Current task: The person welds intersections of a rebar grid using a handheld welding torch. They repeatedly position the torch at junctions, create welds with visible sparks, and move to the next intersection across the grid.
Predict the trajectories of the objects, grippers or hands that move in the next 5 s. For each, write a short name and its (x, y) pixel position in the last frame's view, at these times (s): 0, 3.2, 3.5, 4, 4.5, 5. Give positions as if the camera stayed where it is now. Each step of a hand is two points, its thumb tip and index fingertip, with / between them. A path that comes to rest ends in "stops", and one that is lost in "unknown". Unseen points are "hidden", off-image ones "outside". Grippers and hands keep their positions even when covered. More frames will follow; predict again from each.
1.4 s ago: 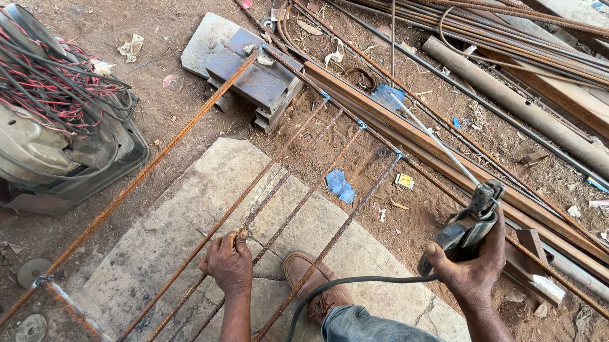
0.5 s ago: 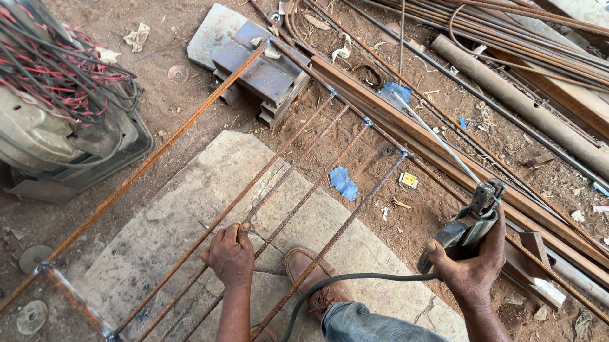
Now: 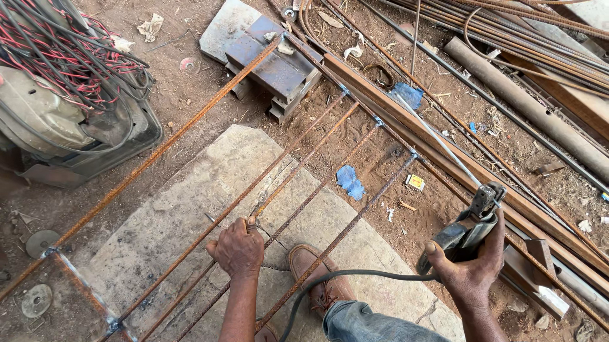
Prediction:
black welding electrode holder: (466, 229) hidden (443, 222) (454, 205) (469, 197) (462, 191)
short rusty rebar rod: (253, 218) (229, 239) (265, 210) (254, 217) (248, 203) (238, 187)
left hand: (248, 224)/(244, 225) (255, 213)/(253, 208) (256, 223)/(254, 217) (258, 223)/(258, 206) (259, 205)/(254, 195) (246, 189)/(245, 176)

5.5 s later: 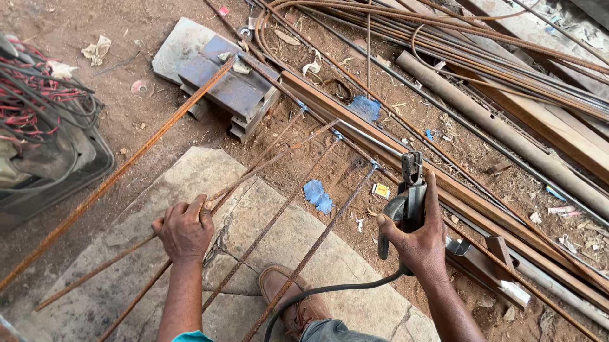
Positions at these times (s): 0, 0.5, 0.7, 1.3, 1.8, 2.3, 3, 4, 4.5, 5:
black welding electrode holder: (409, 201) (410, 201) (409, 202) (414, 201) (422, 198) (431, 205) stops
left hand: (203, 208)/(202, 198) (202, 211)/(203, 197) (204, 210)/(203, 196) (207, 204)/(205, 196) (209, 203)/(207, 193) (213, 200)/(209, 196) (210, 202)/(210, 193) stops
right hand: (378, 220)/(436, 173) (382, 221)/(438, 173) (381, 223)/(438, 175) (385, 220)/(443, 177) (390, 215)/(445, 171) (400, 214)/(458, 181) (397, 217)/(451, 175) stops

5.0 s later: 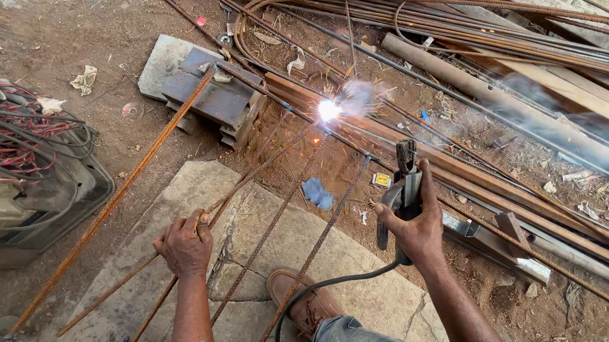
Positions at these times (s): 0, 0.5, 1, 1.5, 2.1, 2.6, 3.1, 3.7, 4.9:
black welding electrode holder: (405, 192) (405, 193) (404, 192) (403, 194) (426, 211) (425, 211) (425, 211) (423, 212) (372, 214)
short rusty rebar rod: (196, 220) (195, 222) (195, 223) (194, 225) (214, 250) (219, 252) (222, 253) (219, 256) (216, 263)
left hand: (201, 220)/(199, 212) (203, 219)/(199, 213) (202, 220)/(199, 215) (198, 224)/(197, 215) (212, 252)/(207, 250) (215, 258)/(210, 257) (219, 261)/(216, 258) (218, 261)/(214, 258) (219, 268)/(213, 261)
right hand: (380, 210)/(428, 161) (377, 210)/(427, 162) (379, 211)/(425, 160) (377, 210)/(426, 162) (401, 221)/(454, 179) (399, 220)/(451, 180) (397, 220)/(451, 184) (394, 222)/(449, 185) (347, 241)/(390, 191)

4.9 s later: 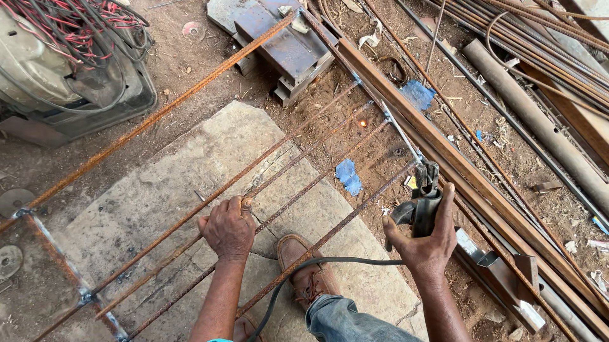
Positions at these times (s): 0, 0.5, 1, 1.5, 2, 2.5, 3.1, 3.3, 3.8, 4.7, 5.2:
black welding electrode holder: (422, 204) (428, 205) (430, 205) (417, 201) (413, 195) (412, 194) (410, 193) (409, 193) (409, 195) (405, 195) (415, 218)
short rusty rebar rod: (241, 203) (241, 206) (242, 206) (241, 207) (239, 205) (239, 206) (238, 207) (237, 208) (236, 209) (235, 208) (224, 216)
right hand: (384, 223)/(453, 188) (386, 223)/(457, 189) (387, 223)/(459, 189) (381, 220)/(446, 184) (377, 214)/(442, 174) (375, 214)/(438, 173) (373, 212)/(437, 173) (373, 213)/(436, 174) (373, 214)/(438, 175) (372, 215)/(434, 177) (395, 219)/(416, 193)

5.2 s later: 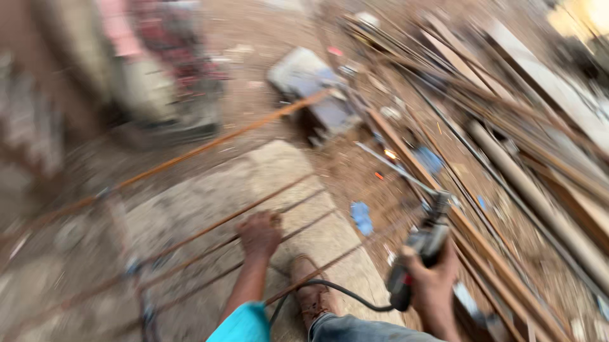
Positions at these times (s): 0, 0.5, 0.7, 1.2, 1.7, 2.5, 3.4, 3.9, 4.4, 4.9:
black welding electrode holder: (422, 249) (351, 195) (222, 265) (218, 275) (218, 283) (207, 280) (207, 282) (210, 281) (208, 284) (206, 277)
short rusty rebar rod: (259, 228) (266, 214) (262, 214) (274, 213) (273, 215) (276, 212) stops
left hand: (278, 218)/(270, 217) (221, 238)/(217, 232) (221, 237)/(211, 230) (227, 237)/(223, 235) (226, 233)/(225, 233) (231, 235)/(228, 233) (229, 234)/(228, 231) (226, 235)/(225, 231) stops
right hand: (405, 247)/(425, 229) (314, 236)/(321, 191) (213, 314)/(223, 253) (215, 310)/(218, 248) (216, 319)/(218, 257) (207, 319)/(208, 260) (206, 321)/(209, 264) (210, 319)/(212, 257) (210, 321)/(209, 267) (208, 314)/(208, 257)

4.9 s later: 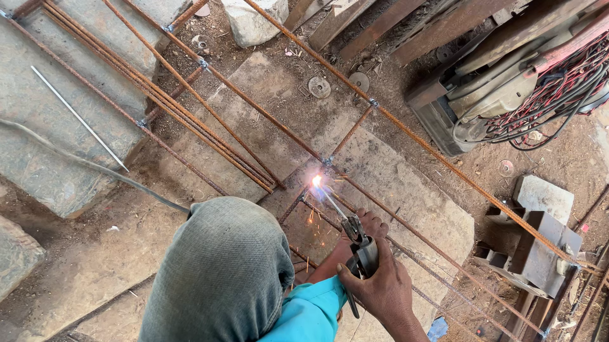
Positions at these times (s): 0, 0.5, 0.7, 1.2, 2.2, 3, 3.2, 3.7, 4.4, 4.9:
black welding electrode holder: (362, 250) (365, 246) (375, 218) (484, 192) outside outside outside outside outside outside
short rusty rebar rod: (407, 254) (411, 260) (416, 264) (405, 266) stops
short rusty rebar rod: (187, 87) (187, 87) (187, 87) (202, 126) (396, 283) (399, 321) (397, 318) (384, 306) stops
left hand: (378, 226)/(381, 222) (381, 229)/(385, 227) (379, 224)/(382, 223) (250, 141)/(251, 142) (420, 284)/(419, 275) (386, 315)/(393, 308) (378, 310)/(390, 304) (367, 301)/(380, 295) stops
right hand: (339, 271)/(373, 239) (338, 260)/(379, 232) (343, 233)/(378, 229) (428, 194)/(479, 195) outside outside outside outside outside outside

